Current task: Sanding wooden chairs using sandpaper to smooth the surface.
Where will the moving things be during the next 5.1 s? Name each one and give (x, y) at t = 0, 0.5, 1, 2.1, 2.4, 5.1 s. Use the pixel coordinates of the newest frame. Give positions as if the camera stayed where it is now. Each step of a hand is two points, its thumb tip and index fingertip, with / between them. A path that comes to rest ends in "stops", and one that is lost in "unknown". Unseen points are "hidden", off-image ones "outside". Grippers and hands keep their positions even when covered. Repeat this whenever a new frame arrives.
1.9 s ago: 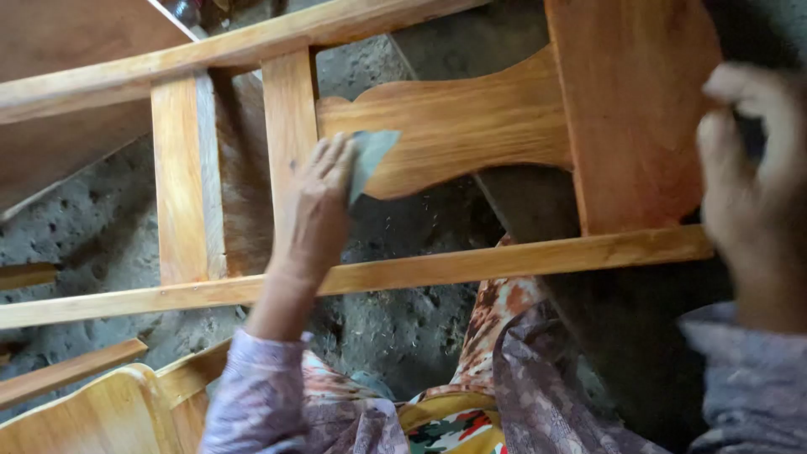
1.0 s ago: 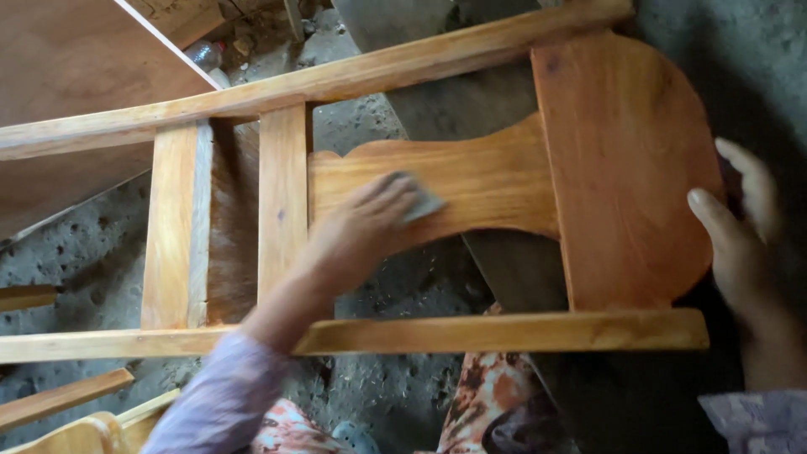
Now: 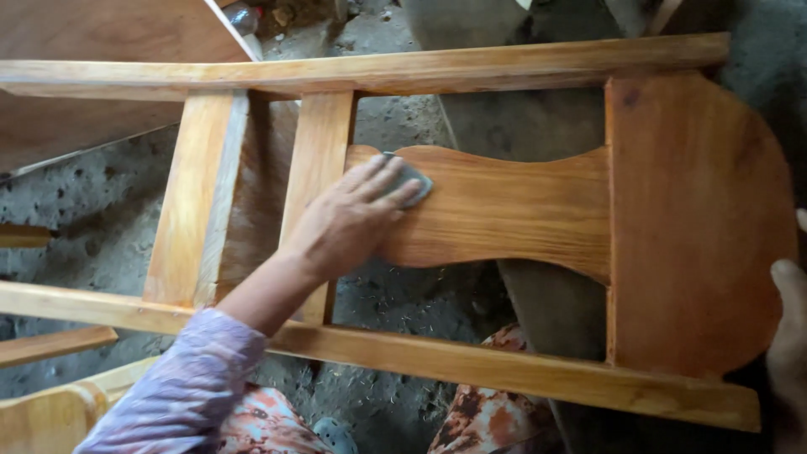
wooden chair with reddish rounded top rail: (403, 212) (406, 208) (409, 204) (397, 201) (399, 199) (371, 198)
gray folded sandpaper sheet: (405, 178) (569, 187) (399, 166) (701, 291) (746, 139) (270, 290)
left hand: (391, 220)/(415, 205) (566, 232)/(589, 199) (387, 204)/(406, 175) (663, 317)/(698, 293) (705, 175)/(738, 148) (239, 321)/(273, 287)

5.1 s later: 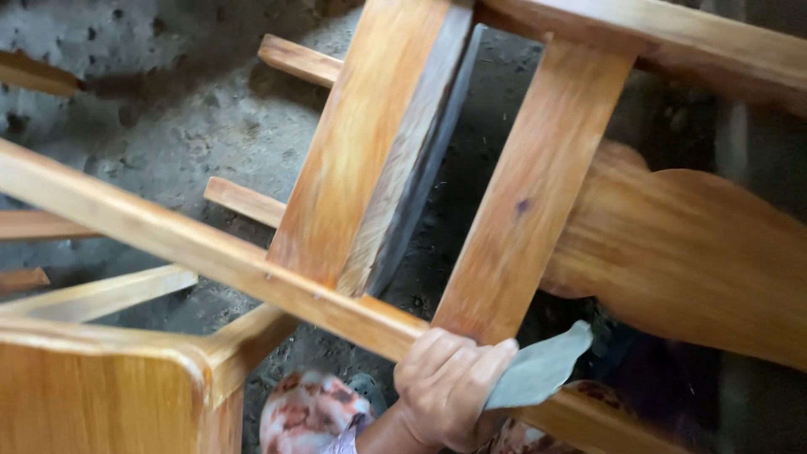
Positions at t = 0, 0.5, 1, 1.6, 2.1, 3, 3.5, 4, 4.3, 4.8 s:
wooden chair with reddish rounded top rail: (649, 246) (668, 247) (635, 248) (634, 258) (631, 250) (565, 187) hidden hidden hidden hidden
gray folded sandpaper sheet: (538, 370) (538, 360) (343, 213) (360, 211) (342, 198) (106, 113) hidden hidden hidden hidden
left hand: (515, 422)/(510, 345) (500, 382)/(511, 351) (318, 234)/(328, 254) (332, 227)/(332, 252) (312, 214)/(314, 241) (49, 153)/(74, 122) unknown

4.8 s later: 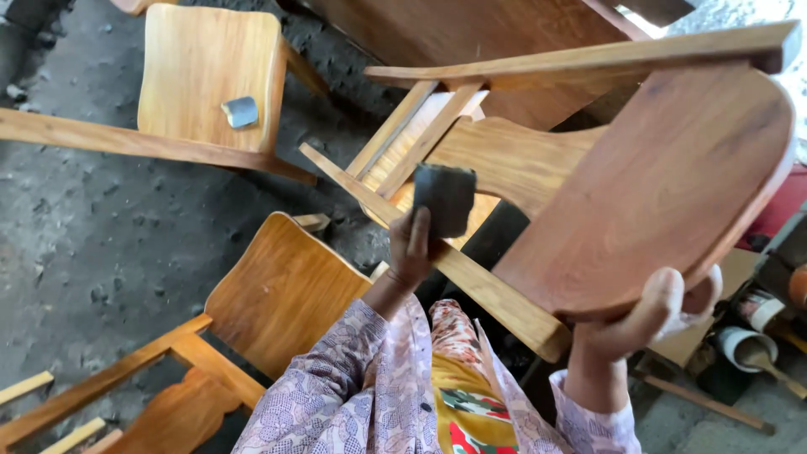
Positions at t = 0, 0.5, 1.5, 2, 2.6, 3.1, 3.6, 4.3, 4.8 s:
wooden chair with reddish rounded top rail: (485, 154) (480, 134) (480, 176) (439, 217) (449, 224) (418, 203) (460, 197) (477, 189) (480, 189)
gray folded sandpaper sheet: (444, 199) (400, 161) (374, 178) (343, 175) (344, 167) (374, 282) (405, 289) (462, 336) (449, 299)
left hand: (424, 211)/(424, 234) (381, 174)/(404, 171) (357, 183)/(375, 205) (326, 179)/(346, 218) (325, 174)/(324, 198) (342, 305)/(382, 292) (396, 313)/(365, 320) (492, 413)/(502, 355) (466, 328)/(484, 334)
right hand: (671, 276)/(676, 251) (734, 150)/(748, 114) (765, 245)/(661, 230) (622, 343)/(564, 352) (643, 385)/(600, 385) (632, 380)/(594, 379) (697, 290)/(702, 299) (744, 283)/(694, 295) (738, 279)/(694, 289)

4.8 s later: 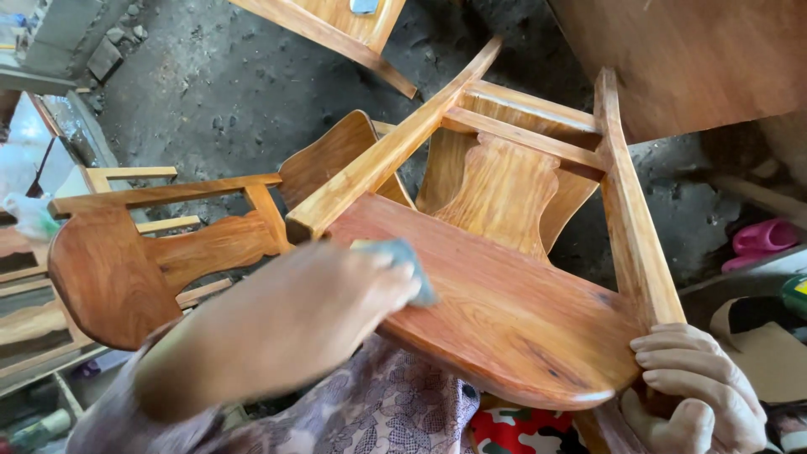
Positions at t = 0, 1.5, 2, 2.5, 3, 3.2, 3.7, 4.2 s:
wooden chair with reddish rounded top rail: (504, 183) (523, 182) (526, 184) (500, 179) (521, 204) (546, 211) (565, 199) (543, 189)
gray folded sandpaper sheet: (401, 269) (455, 270) (562, 326) (508, 325) (498, 328) (596, 367) (467, 301) (403, 265)
left hand: (396, 298)/(418, 310) (444, 297)/(470, 303) (538, 364)/(551, 371) (486, 347)/(491, 351) (491, 360)/(496, 331) (601, 407)/(612, 398) (479, 332)/(474, 314) (413, 279)/(398, 298)
right hand: (690, 392)/(652, 376) (691, 393)/(651, 379) (678, 393)/(656, 379) (643, 346)/(686, 372) (663, 380)/(649, 370) (651, 392)/(651, 373) (649, 397)/(655, 373) (652, 397)/(649, 362)

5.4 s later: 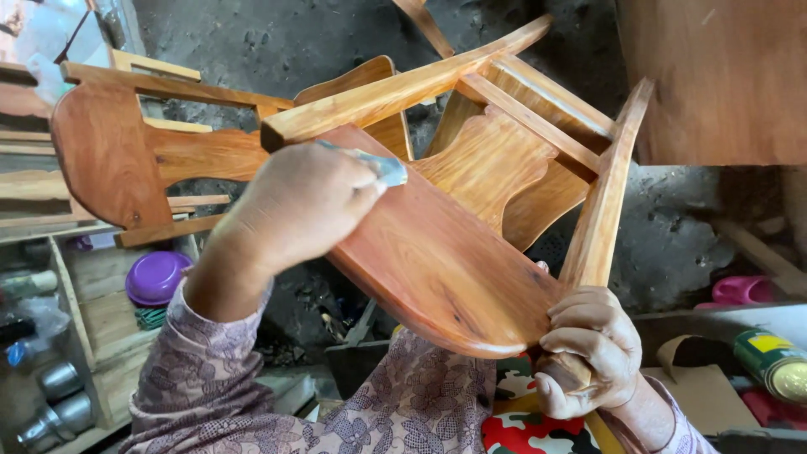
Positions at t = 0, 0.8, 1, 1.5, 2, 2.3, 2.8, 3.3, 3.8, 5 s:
wooden chair with reddish rounded top rail: (498, 151) (497, 151) (498, 154) (482, 164) (470, 171) (463, 179) (459, 194) (464, 197) (473, 195) (465, 184)
gray folded sandpaper sheet: (376, 166) (391, 183) (482, 284) (358, 197) (329, 181) (509, 309) (352, 195) (347, 179) (533, 327) (341, 188)
left hand: (384, 178)/(359, 211) (393, 201)/(377, 225) (466, 340)/(481, 307) (373, 236)/(387, 226) (347, 237)/(339, 205) (492, 338)/(512, 320) (370, 254)/(374, 230) (363, 233)/(367, 202) (499, 358)/(515, 342) (359, 235)/(360, 218)
right hand: (536, 379)/(548, 340) (564, 367)/(564, 326) (580, 353)/(576, 316) (588, 355)/(581, 312) (593, 352)/(587, 309) (608, 366)/(591, 309) (596, 373)/(577, 315) (610, 362)/(580, 307) (643, 340)/(587, 288) (640, 314)/(584, 283)

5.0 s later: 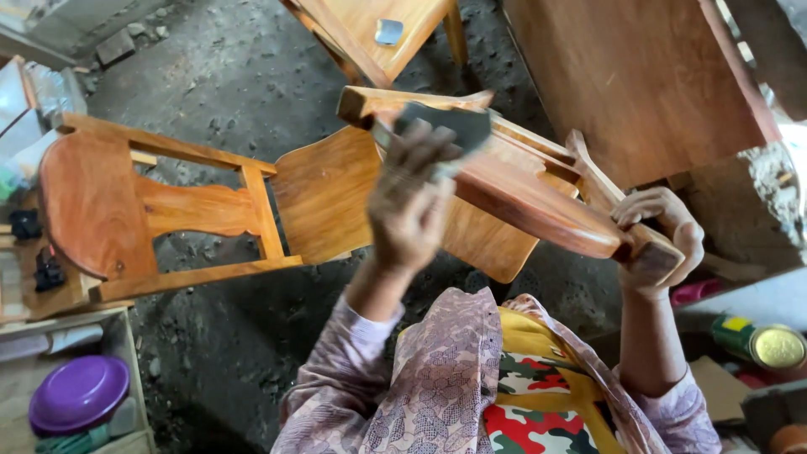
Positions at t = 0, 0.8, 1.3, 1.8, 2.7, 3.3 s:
wooden chair with reddish rounded top rail: (507, 164) (499, 157) (484, 161) (514, 155) (610, 80) (605, 97)
gray folded sandpaper sheet: (446, 131) (605, 233) (387, 117) (553, 185) (650, 147) (652, 211)
left hand: (457, 178)/(463, 156) (576, 275)/(609, 244) (369, 145)/(381, 166) (560, 195)/(550, 196) (612, 192)/(598, 176) (590, 227)/(567, 236)
right hand: (692, 225)/(626, 229) (694, 230)/(636, 222) (665, 228)/(618, 234) (642, 209)/(627, 199) (693, 144)/(674, 152) (677, 236)/(645, 222)

